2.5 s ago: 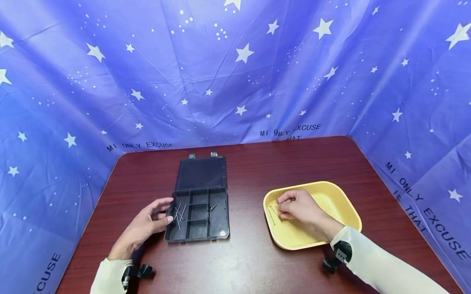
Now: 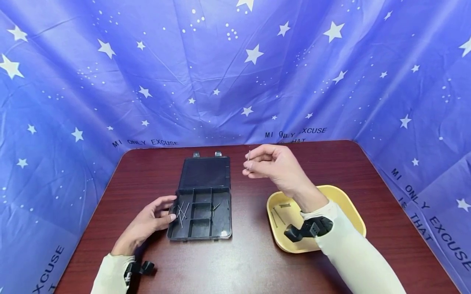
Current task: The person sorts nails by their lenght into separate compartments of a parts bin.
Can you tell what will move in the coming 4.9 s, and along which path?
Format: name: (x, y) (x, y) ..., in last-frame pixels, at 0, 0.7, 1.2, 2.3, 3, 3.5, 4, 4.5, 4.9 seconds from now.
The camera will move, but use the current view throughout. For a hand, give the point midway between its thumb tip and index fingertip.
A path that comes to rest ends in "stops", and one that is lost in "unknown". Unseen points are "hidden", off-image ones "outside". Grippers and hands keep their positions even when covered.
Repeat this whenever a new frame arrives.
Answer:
long silver nail: (249, 159) (195, 186) (180, 208) (181, 211) (181, 211) (181, 211) (181, 211) hidden hidden
right hand: (249, 163) (195, 187) (180, 207) (209, 180) (266, 169) (286, 193) (283, 213) (290, 210) (293, 216)

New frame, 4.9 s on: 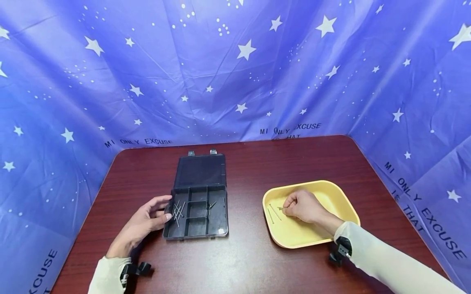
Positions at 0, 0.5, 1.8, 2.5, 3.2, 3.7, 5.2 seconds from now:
short dark nail: (281, 208) (282, 210) (277, 178) (267, 149) (258, 150) (231, 162) (215, 209)
right hand: (288, 213) (288, 210) (281, 181) (270, 153) (261, 152) (234, 163) (225, 190)

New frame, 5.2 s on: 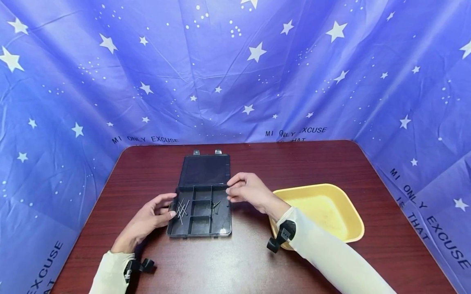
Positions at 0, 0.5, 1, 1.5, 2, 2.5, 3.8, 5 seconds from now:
short dark nail: (288, 206) (288, 206) (288, 206) (288, 206) (287, 206) (286, 206) (286, 206) (290, 171)
right hand: (230, 190) (249, 181) (266, 182) (281, 193) (287, 203) (292, 211) (294, 212) (291, 173)

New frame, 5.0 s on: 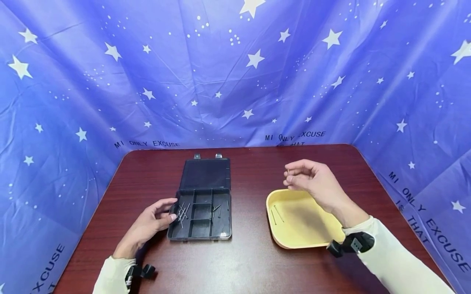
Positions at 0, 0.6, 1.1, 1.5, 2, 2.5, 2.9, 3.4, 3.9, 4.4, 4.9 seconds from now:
short dark nail: (288, 173) (269, 147) (267, 147) (262, 149) (237, 171) (219, 191) (217, 203) (217, 213) stops
right hand: (290, 175) (271, 149) (269, 148) (264, 150) (240, 169) (219, 190) (218, 201) (221, 199) (229, 190) (254, 187) (272, 198)

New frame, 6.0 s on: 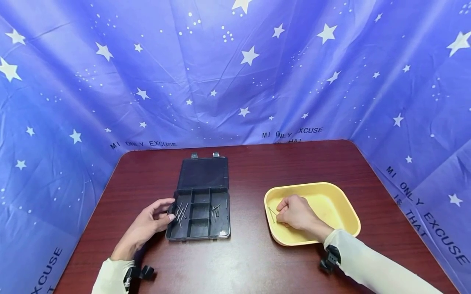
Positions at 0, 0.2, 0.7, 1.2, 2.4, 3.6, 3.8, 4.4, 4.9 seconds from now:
long silver nail: (273, 212) (274, 211) (275, 213) (278, 205) (267, 170) (244, 167) (231, 173) (186, 193) (177, 208)
right hand: (283, 218) (284, 218) (283, 218) (283, 212) (271, 169) (246, 166) (233, 173) (186, 191) (176, 204)

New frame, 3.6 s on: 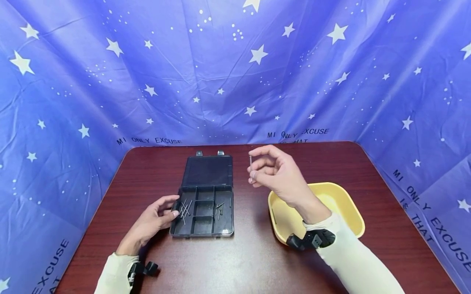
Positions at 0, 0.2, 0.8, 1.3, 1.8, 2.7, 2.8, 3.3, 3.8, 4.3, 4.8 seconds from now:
long silver nail: (251, 166) (237, 172) (192, 190) (182, 205) (185, 207) stops
right hand: (253, 165) (239, 172) (192, 189) (182, 201) (184, 199) (226, 187) (236, 187) (272, 196) (277, 211) (277, 214) (276, 216)

